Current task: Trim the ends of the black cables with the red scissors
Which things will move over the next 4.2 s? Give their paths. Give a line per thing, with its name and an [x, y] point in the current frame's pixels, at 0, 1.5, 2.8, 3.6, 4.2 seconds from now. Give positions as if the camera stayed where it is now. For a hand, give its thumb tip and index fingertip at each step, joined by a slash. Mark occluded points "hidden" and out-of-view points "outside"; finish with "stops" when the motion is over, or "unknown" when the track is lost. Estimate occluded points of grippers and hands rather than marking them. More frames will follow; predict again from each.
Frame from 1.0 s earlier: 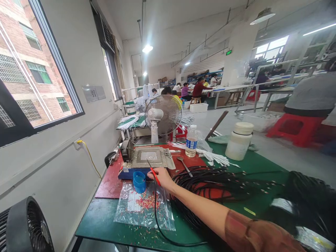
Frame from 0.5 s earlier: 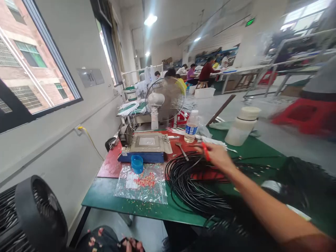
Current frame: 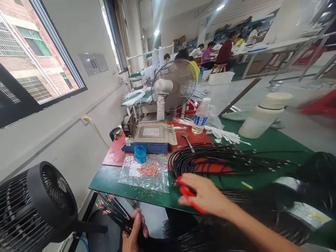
red scissors: [188, 195] [157, 193] [161, 203] stops
bundle of black cables: [120, 216] [129, 199] [130, 202] stops
left hand: [139, 213]/[140, 211] [148, 202]/[150, 203] [149, 207]/[153, 214] [149, 207]/[152, 210] [148, 206]/[151, 210]
right hand: [180, 199]/[184, 193] [147, 193]/[154, 203] [149, 199]/[154, 210] [151, 197]/[155, 211] [151, 200]/[158, 213]

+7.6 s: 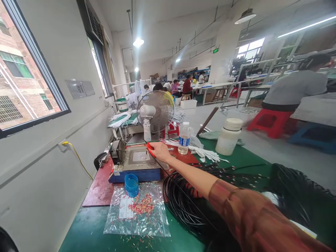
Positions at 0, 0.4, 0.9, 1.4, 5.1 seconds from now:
red scissors: [150, 148] [150, 148] [149, 150] [149, 150] [169, 235]
single black cable: [171, 178] [169, 176] [168, 178] [168, 178] outside
left hand: [100, 154]/[104, 151] [107, 153]/[107, 151] [100, 162]/[109, 157] [103, 165]/[108, 161] outside
right hand: [148, 148]/[150, 152] [149, 149]/[151, 152] [148, 151]/[150, 153] [149, 151]/[150, 153] [161, 249]/[160, 249]

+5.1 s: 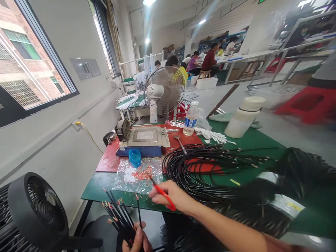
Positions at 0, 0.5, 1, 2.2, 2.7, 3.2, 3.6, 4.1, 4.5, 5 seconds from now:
red scissors: [161, 192] [156, 202] [155, 216] [164, 220] [162, 210] [158, 208] [158, 208] [157, 214] [158, 215] [157, 212]
bundle of black cables: [123, 223] [124, 223] [125, 223] [127, 210] [126, 210] [125, 211] stops
single black cable: [139, 211] [143, 221] [148, 235] [146, 226] [146, 223] [148, 225] [149, 226] hidden hidden hidden
right hand: [153, 199]/[153, 200] [147, 207]/[156, 209] [144, 217]/[152, 223] [154, 224]/[172, 222] [151, 213]/[162, 220] [146, 209]/[156, 220] [147, 202]/[156, 219] [144, 206]/[151, 221] [145, 207]/[154, 224] [144, 212]/[154, 224]

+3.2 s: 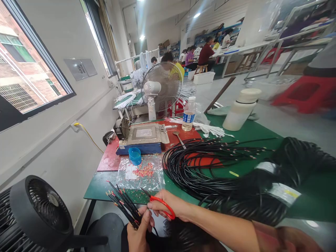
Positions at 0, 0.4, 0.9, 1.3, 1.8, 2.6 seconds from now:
right hand: [147, 204]/[157, 215] [149, 198]/[157, 214] [146, 202]/[153, 216] [146, 203]/[155, 218] [146, 208]/[156, 219] [147, 201]/[156, 216]

